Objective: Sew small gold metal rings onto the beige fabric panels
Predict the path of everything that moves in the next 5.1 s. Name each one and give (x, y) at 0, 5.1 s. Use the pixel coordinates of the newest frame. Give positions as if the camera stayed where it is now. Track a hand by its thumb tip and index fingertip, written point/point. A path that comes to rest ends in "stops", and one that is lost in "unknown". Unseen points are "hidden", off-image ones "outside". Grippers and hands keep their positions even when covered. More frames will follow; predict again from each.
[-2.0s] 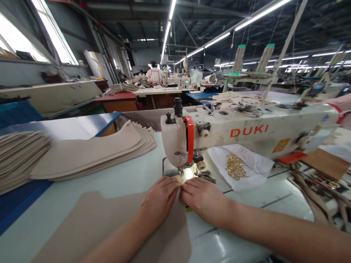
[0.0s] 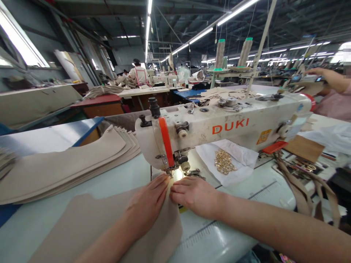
beige fabric panel: (107, 226) (65, 165)
right hand: (175, 203)/(176, 202) (155, 248)/(140, 231)

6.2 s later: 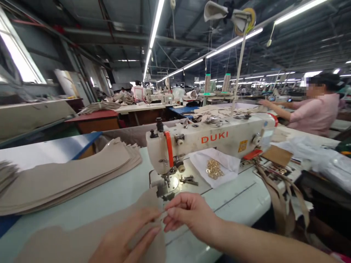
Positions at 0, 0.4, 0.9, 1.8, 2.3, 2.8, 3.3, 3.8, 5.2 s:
small beige fabric tab: (162, 216) (159, 200) (159, 202) (157, 205) (155, 207) (155, 205) (155, 210) (155, 212) (157, 205)
small gold metal ring: hidden hidden hidden (162, 202) (158, 204) (158, 204) (160, 207) (156, 215) (160, 204)
left hand: (157, 227)/(162, 215) (162, 203)/(162, 206) (162, 205)/(162, 207) (154, 208)/(154, 213) (155, 209)/(156, 212) (159, 203)/(156, 205) (159, 211)/(159, 207) (155, 219)/(155, 220) (157, 208)/(158, 208)
right hand: (165, 214)/(165, 214) (207, 167)/(201, 168) (205, 171)/(205, 172) (160, 205)/(161, 203) (163, 208)/(158, 211) (157, 208)/(162, 203) (158, 209)/(163, 206) (156, 219)/(160, 215) (159, 207)/(160, 211)

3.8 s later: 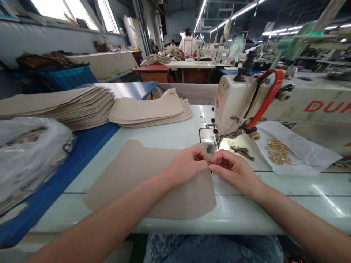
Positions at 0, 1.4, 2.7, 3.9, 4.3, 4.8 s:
beige fabric panel: (151, 181) (151, 181) (159, 178) (163, 177) (164, 172) (166, 170)
small beige fabric tab: (207, 161) (209, 156) (211, 161) (215, 160) hidden hidden
small gold metal ring: (209, 164) (212, 157) (215, 162) hidden hidden hidden
left hand: (206, 166)/(206, 167) (210, 159)/(209, 159) (205, 172)/(207, 154) (212, 158)/(213, 164) (214, 158)/(214, 164) (215, 158)/(215, 163)
right hand: (209, 167)/(212, 166) (212, 159)/(212, 163) (216, 163)/(219, 165) (228, 194)/(223, 190) (214, 184)/(214, 183) (215, 185)/(214, 184)

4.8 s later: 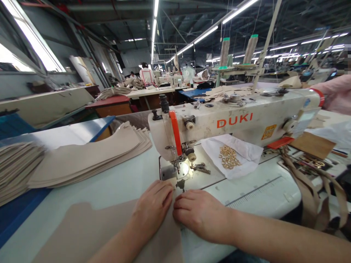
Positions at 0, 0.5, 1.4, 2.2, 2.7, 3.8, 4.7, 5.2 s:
beige fabric panel: (110, 235) (108, 236) (112, 232) (123, 209) (125, 208) (123, 210) (102, 238) (93, 195)
left hand: (171, 191)/(174, 196) (173, 190)/(175, 195) (176, 183)/(181, 184) (176, 172)/(179, 173) (175, 173)/(179, 172) (175, 175)/(179, 171) (166, 191)/(173, 184) unknown
right hand: (176, 223)/(178, 221) (177, 220)/(177, 218) (182, 196)/(180, 193) (182, 184)/(181, 182) (182, 184)/(181, 182) (182, 189)/(182, 188) (176, 207)/(175, 206) (172, 212)/(164, 210)

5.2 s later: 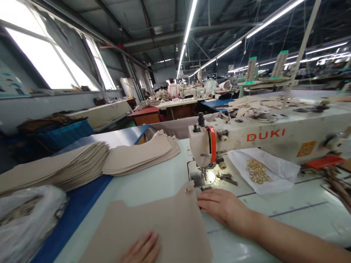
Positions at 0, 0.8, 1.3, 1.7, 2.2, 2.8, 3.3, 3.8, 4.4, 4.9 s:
beige fabric panel: (146, 184) (140, 152) stops
beige fabric panel: (52, 161) (52, 161) (5, 172) (0, 182) outside (143, 238) (159, 242) (155, 241) stops

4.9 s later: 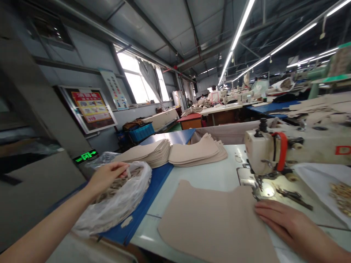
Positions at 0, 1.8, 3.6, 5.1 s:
small gold metal ring: hidden hidden (327, 191) (252, 191)
right hand: (264, 217)/(253, 213) outside/(346, 163) (339, 197)/(328, 199) (256, 194)/(251, 191)

